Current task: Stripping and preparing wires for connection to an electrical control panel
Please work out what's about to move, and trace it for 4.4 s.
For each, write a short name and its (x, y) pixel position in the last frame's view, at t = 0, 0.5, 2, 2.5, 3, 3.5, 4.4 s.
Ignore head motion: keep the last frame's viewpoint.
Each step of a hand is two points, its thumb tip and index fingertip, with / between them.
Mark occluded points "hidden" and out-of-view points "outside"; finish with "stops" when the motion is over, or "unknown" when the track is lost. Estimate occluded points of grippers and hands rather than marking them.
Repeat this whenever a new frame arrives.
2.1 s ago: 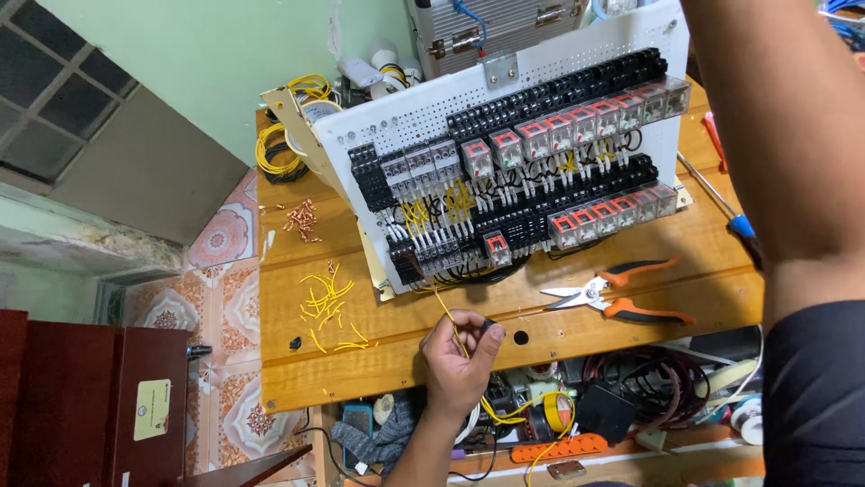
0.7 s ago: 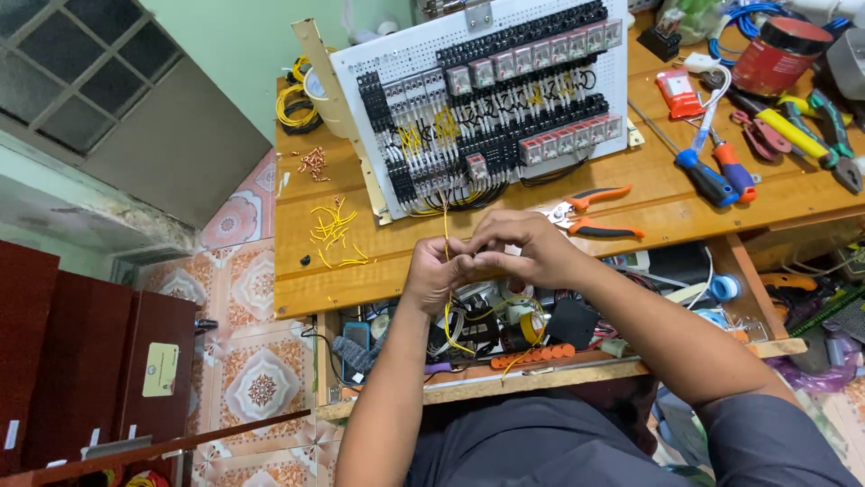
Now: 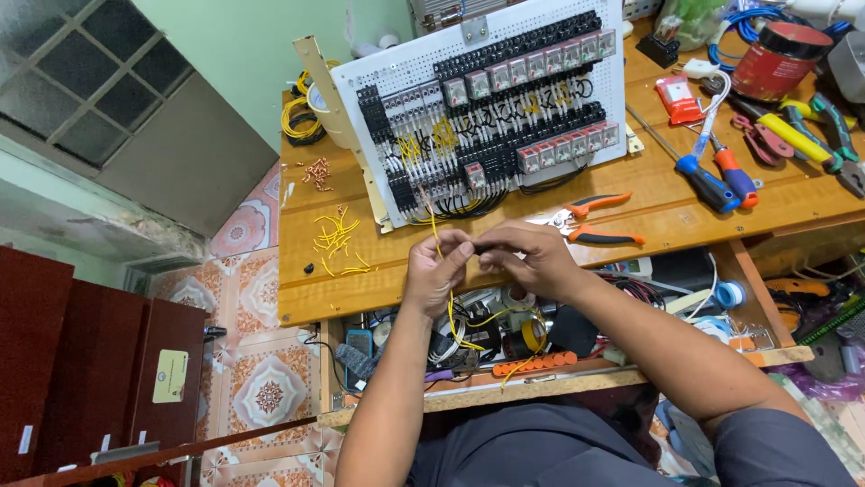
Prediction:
long yellow wire: (450, 291) (456, 297) (469, 304) (477, 292) (498, 280) (493, 293) (481, 285)
small black cap: (480, 249) hidden hidden (334, 238) stops
left hand: (472, 244)/(469, 238) (482, 250)/(481, 248) (490, 269)/(492, 276) (495, 275)/(502, 235) (502, 278)/(503, 256) (501, 273)/(504, 272) (473, 240)/(468, 226)
right hand: (481, 251)/(475, 241) (486, 247)/(485, 248) (328, 276)/(322, 257) (340, 232)/(319, 224) (514, 281)/(524, 267) (506, 280)/(518, 285) (516, 271)/(508, 273)

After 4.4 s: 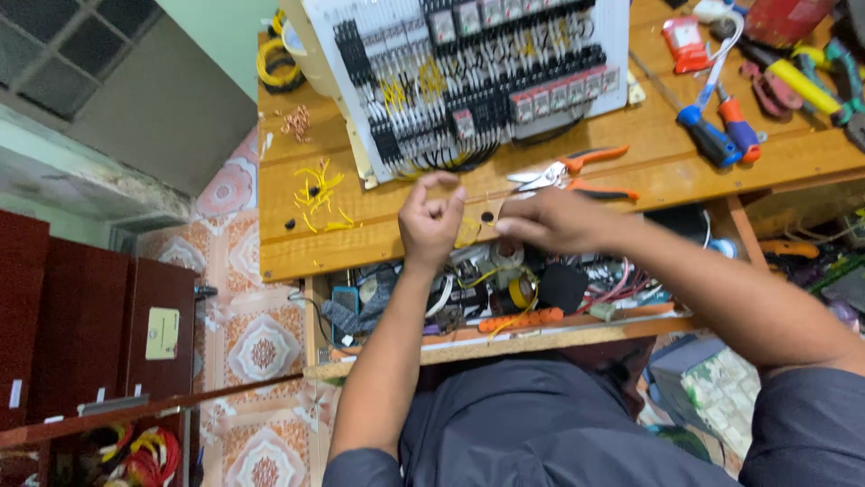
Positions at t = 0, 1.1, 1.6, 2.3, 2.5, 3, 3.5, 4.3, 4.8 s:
long yellow wire: (466, 241) (472, 235) (467, 227) (468, 232) (464, 233) (469, 245) (451, 260) (467, 265) (502, 260)
orange-handled snips: (565, 176) (565, 176) (565, 176) (565, 176) (565, 176) (565, 176) (575, 163) (539, 173) (554, 178)
left hand: (458, 194)/(454, 179) (462, 195)/(460, 178) (456, 186)/(447, 171) (456, 186)/(448, 172) (456, 183)/(446, 172) (469, 201)/(470, 196) (449, 188)/(458, 176) (475, 150)/(489, 150) (555, 194)/(522, 173)
right hand: (502, 226)/(494, 229) (495, 248)/(518, 267) (479, 242)/(479, 192) (481, 235)/(472, 224) (481, 219)/(476, 195) (537, 192)/(534, 159) (587, 183)/(577, 153) (536, 196)/(517, 139) (537, 190)/(526, 145)

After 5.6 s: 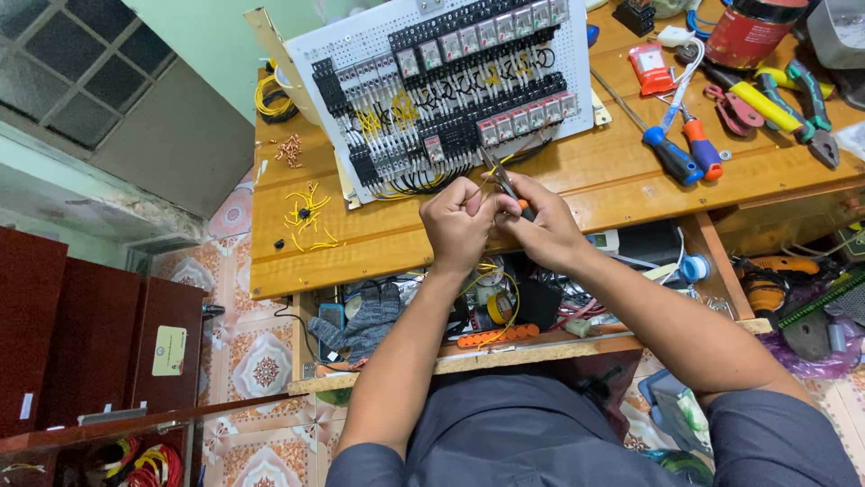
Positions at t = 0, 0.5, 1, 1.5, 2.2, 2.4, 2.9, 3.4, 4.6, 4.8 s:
long yellow wire: (482, 268) (487, 272) (477, 268) (482, 272) (483, 271) (487, 265) (447, 280) (457, 278) (432, 291) (436, 288)
orange-handled snips: (510, 189) (516, 190) (523, 179) (523, 182) (526, 177) (605, 116) (519, 189) (516, 196) (527, 205) (535, 199)
left hand: (507, 193)/(473, 215) (515, 194)/(474, 222) (494, 182)/(497, 187) (485, 180)/(497, 171) (509, 187)/(483, 209) (522, 202)/(473, 215) (463, 176)/(476, 180) (486, 188)/(490, 195) (456, 197)/(471, 195) (485, 210)/(497, 217)
right hand: (496, 214)/(484, 182) (500, 217)/(489, 178) (510, 199)/(498, 174) (512, 199)/(501, 158) (511, 201)/(501, 191) (580, 160)/(576, 106) (518, 208)/(497, 169) (512, 214)/(496, 175) (524, 223)/(519, 189) (500, 220)/(489, 190)

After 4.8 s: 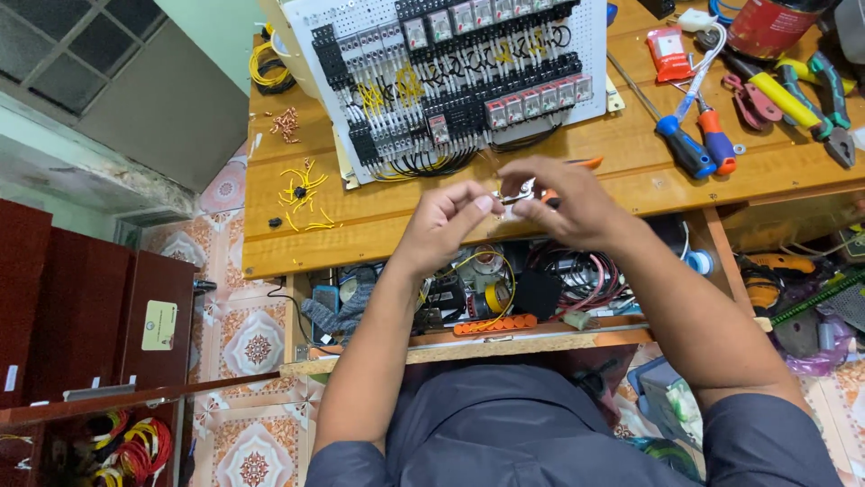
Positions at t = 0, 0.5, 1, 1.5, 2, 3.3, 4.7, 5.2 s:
long yellow wire: (439, 275) (379, 268) (321, 293) (294, 291) (307, 292) (442, 253) (369, 244) (368, 246)
left hand: (493, 195)/(506, 202) (405, 199)/(412, 193) (320, 234)/(332, 227) (304, 232)/(314, 229) (326, 236)/(331, 236) (449, 226)/(458, 214) (442, 201)/(447, 196) (431, 189)/(436, 183)
right hand: (509, 206)/(498, 174) (556, 166)/(565, 177) (372, 228)/(367, 221) (316, 208)/(310, 207) (317, 212)/(269, 215) (457, 237)/(476, 233) (449, 241)/(446, 241) (447, 235)/(447, 227)

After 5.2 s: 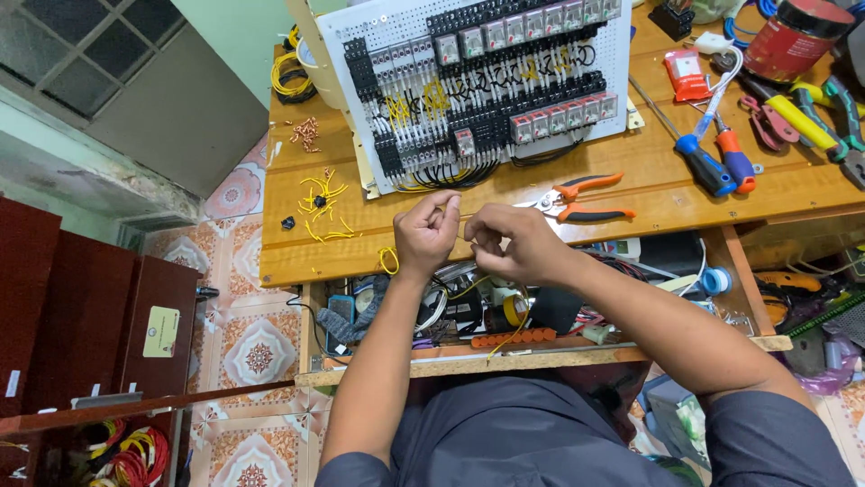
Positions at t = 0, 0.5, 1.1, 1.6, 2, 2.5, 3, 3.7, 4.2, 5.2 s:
long yellow wire: (391, 257) (391, 259) (394, 256) (395, 257) (409, 252) (407, 249) (399, 248) (471, 270) (482, 254) (490, 249)
left hand: (454, 202)/(459, 196) (454, 204)/(458, 199) (455, 201)/(459, 198) (465, 206)/(468, 200) (478, 232)/(469, 173) (460, 216)/(446, 180) (448, 209)/(440, 195) (498, 209)/(501, 201) (496, 212)/(497, 194) (498, 213)/(502, 211)
right hand: (471, 248)/(472, 240) (468, 249)/(477, 252) (477, 263)/(496, 272) (500, 284)/(516, 296) (420, 248)/(431, 241) (339, 205)/(347, 202) (329, 198)/(325, 194) (523, 179)/(523, 172) (513, 198)/(514, 195) (515, 200)/(513, 197)

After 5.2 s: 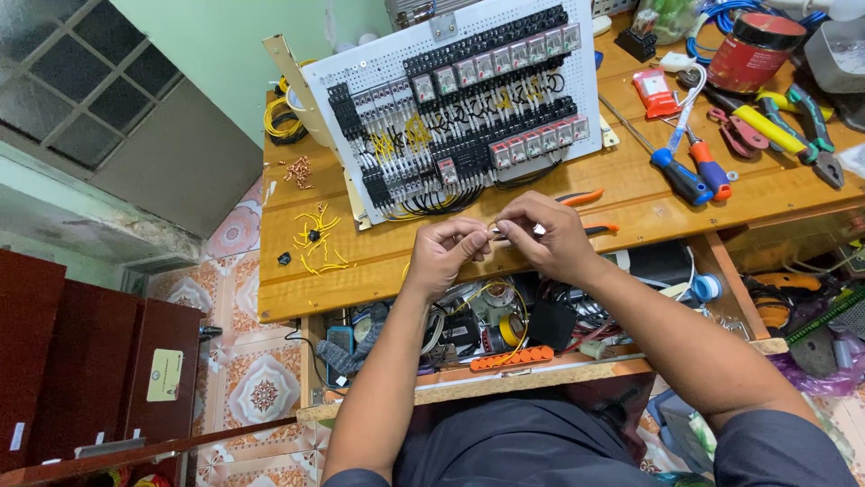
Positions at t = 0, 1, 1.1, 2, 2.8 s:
left hand: (485, 235)/(489, 233) (496, 254)/(491, 229) (496, 253)/(491, 232) (498, 257)/(494, 216) (490, 248)/(496, 243)
right hand: (499, 221)/(497, 219) (500, 237)/(501, 234) (500, 236)/(501, 234) (502, 245)/(489, 234) (498, 242)/(503, 239)

